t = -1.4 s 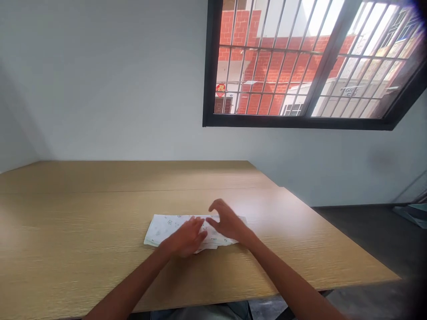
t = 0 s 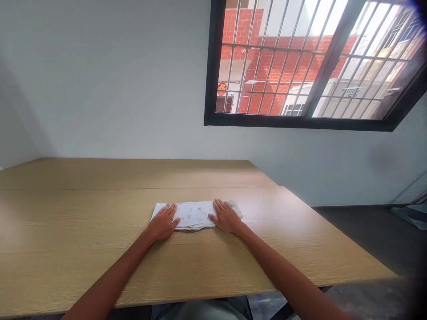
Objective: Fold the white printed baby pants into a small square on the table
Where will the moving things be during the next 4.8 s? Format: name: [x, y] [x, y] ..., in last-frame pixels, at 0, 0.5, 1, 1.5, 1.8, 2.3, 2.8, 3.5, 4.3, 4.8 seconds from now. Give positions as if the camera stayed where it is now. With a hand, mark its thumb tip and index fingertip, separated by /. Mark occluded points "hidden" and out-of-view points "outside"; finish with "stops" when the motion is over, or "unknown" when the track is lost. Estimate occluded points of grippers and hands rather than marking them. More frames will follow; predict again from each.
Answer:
white printed baby pants: [196, 215] [197, 215] [196, 216] [200, 218] [199, 218] [200, 220] [202, 219] [198, 221] [192, 224] [195, 224]
left hand: [178, 218]/[176, 206] [196, 216]/[196, 204] [180, 215]/[175, 203] [180, 219]/[175, 205] [180, 219]/[177, 206] [177, 219]/[177, 207] [181, 220]/[182, 206] [178, 202]/[187, 206] [179, 216]/[185, 209] [196, 221]/[195, 209]
right hand: [211, 214]/[215, 202] [193, 211]/[194, 203] [212, 214]/[215, 203] [228, 207]/[231, 201] [229, 213]/[233, 207] [234, 211]/[239, 211] [236, 206]/[239, 203] [199, 183]/[202, 189] [199, 220]/[199, 216] [205, 218]/[200, 211]

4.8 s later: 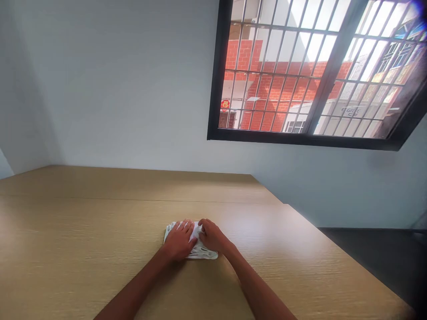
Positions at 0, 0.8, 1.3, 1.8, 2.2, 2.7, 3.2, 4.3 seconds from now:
white printed baby pants: [193, 241] [194, 244] [191, 243] [196, 243] [198, 240] [191, 243] [195, 230] [191, 226]
left hand: [195, 238]/[194, 224] [193, 235]/[191, 223] [193, 236]/[199, 231] [194, 237]/[195, 225] [193, 239]/[195, 226] [210, 271]/[216, 255] [201, 259]/[199, 226] [183, 221]/[181, 217]
right hand: [204, 235]/[199, 227] [196, 229]/[196, 218] [198, 229]/[196, 220] [203, 227]/[203, 218] [206, 227]/[205, 225] [208, 231]/[212, 233] [215, 223]/[210, 223] [203, 223]/[213, 229]

